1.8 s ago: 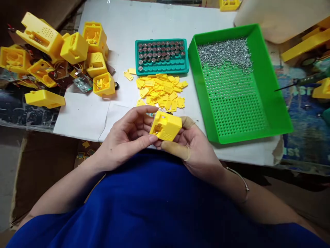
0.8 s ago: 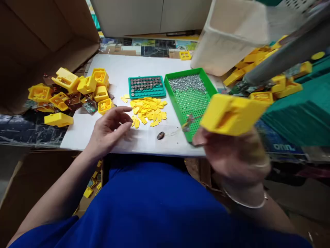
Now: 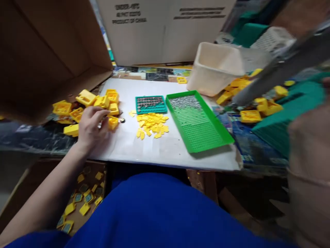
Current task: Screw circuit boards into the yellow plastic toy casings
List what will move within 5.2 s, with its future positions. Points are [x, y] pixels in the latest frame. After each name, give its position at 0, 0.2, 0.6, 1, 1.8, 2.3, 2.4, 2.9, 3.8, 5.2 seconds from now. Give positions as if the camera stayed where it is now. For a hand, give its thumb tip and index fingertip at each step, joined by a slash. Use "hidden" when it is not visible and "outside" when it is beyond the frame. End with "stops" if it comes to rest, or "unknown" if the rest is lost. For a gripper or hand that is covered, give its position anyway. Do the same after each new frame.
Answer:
yellow plastic toy casing: hidden hidden hidden hidden [128, 132] [112, 127] [115, 132] [123, 145] [137, 153] [140, 152]
small circuit board: hidden hidden hidden hidden [116, 153] [126, 141] [132, 132] [135, 141] [142, 143] hidden
left hand: [110, 119]/[111, 115] [109, 120]/[110, 120] [108, 130]/[109, 126] [93, 121]/[97, 117] [122, 135]/[128, 120] [116, 134]/[113, 120] [119, 137]/[114, 128] [112, 153]/[125, 146] [142, 161]/[139, 149] [142, 156]/[146, 144]

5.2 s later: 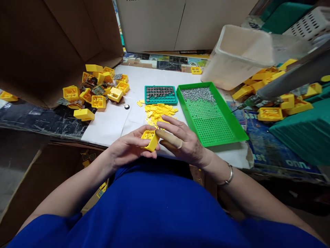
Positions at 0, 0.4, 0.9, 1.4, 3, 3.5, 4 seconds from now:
yellow plastic toy casing: [150, 140] [149, 139] [155, 132] [155, 135] [162, 136] [182, 135] [182, 134]
grey electric screwdriver: [294, 79] [294, 79] [294, 79] [294, 79] [294, 79] outside [319, 53]
small circuit board: hidden hidden hidden [156, 140] [162, 136] [182, 135] [182, 134]
left hand: [152, 143]/[155, 132] [158, 142]/[156, 132] [160, 135]/[157, 124] [159, 137]/[163, 128] [164, 135]/[166, 128] [185, 133]/[185, 129] [186, 132]/[185, 128]
right hand: [163, 141]/[154, 137] [167, 138]/[158, 130] [164, 147]/[159, 146] [159, 141]/[155, 137] unknown

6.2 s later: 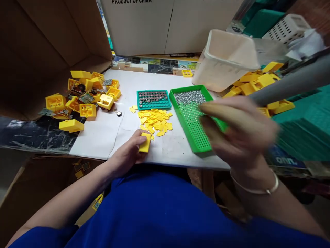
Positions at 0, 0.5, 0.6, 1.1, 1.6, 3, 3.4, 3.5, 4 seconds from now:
yellow plastic toy casing: [145, 142] [135, 141] [135, 140] [136, 141] [139, 140] [126, 144] [122, 146] [121, 146] [139, 148]
small yellow battery cover: hidden hidden hidden hidden hidden hidden hidden [127, 111] [146, 141]
left hand: [151, 138]/[151, 137] [135, 140]/[140, 133] [136, 145]/[137, 132] [148, 146]/[139, 128] [142, 139]/[140, 131] [128, 140]/[130, 136] [125, 142]/[125, 138] [124, 142]/[125, 137] [142, 144]/[144, 139]

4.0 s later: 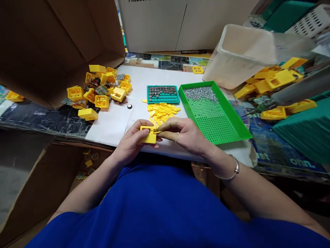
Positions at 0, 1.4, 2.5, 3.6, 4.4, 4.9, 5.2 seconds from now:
yellow plastic toy casing: [148, 135] [173, 138] [186, 133] [185, 132] hidden hidden hidden
yellow plastic toy casing: [88, 114] [88, 114] [88, 114] [88, 114] [88, 114] [79, 93] [91, 81]
grey electric screwdriver: [304, 90] [304, 90] [313, 51] [300, 67] hidden hidden hidden
left hand: [152, 131]/[153, 127] [185, 137]/[180, 135] [201, 130]/[192, 131] [190, 131]/[190, 127] [114, 146]/[116, 151] [76, 92]/[75, 92] [72, 73]/[90, 73]
right hand: [158, 134]/[156, 134] outside/[327, 75] [242, 72]/[237, 78] [246, 90]/[215, 105] unknown

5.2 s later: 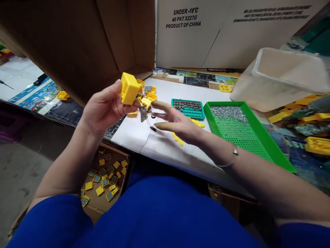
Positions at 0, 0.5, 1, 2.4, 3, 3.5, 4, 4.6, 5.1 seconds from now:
yellow plastic toy casing: [130, 89] [139, 102] [152, 108] [157, 145] [177, 145] [180, 141] [180, 150] [180, 143] [182, 140]
small circuit board: [143, 113] [158, 114] [165, 129] [171, 142] [183, 137] [189, 133] hidden hidden [185, 157]
left hand: [120, 82]/[134, 83] [138, 104]/[145, 84] [154, 107]/[161, 103] [160, 149]/[158, 144] [186, 159]/[178, 141] [192, 151]/[183, 135] [190, 156]/[187, 144] [189, 147]/[187, 137] [192, 146]/[187, 133]
right hand: [156, 128]/[149, 108] [155, 133]/[152, 114] [163, 136]/[160, 126] [180, 150]/[178, 152] [186, 147]/[183, 146] [190, 147]/[184, 149] [197, 147]/[188, 136] [195, 155]/[194, 149] [197, 166]/[188, 163]

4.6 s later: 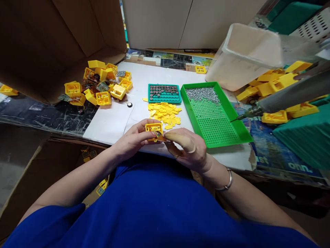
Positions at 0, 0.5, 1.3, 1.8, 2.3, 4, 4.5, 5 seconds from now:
yellow plastic toy casing: [154, 132] [156, 128] [157, 133] [159, 135] [166, 131] [186, 135] [185, 136] [151, 129]
grey electric screwdriver: [296, 94] [296, 94] [296, 94] [296, 94] [296, 94] [306, 76] [323, 66] [312, 80]
small circuit board: hidden [156, 145] [157, 138] [157, 133] [166, 131] [186, 135] [185, 136] hidden
left hand: [160, 134]/[160, 125] [163, 133]/[160, 121] [160, 137]/[164, 127] [158, 135]/[165, 126] [166, 130]/[170, 124] [187, 134]/[190, 129] [189, 135]/[190, 129] [154, 123]/[156, 125]
right hand: [167, 141]/[162, 135] [167, 152]/[160, 151] [161, 139]/[156, 136] [159, 134]/[156, 133] unknown

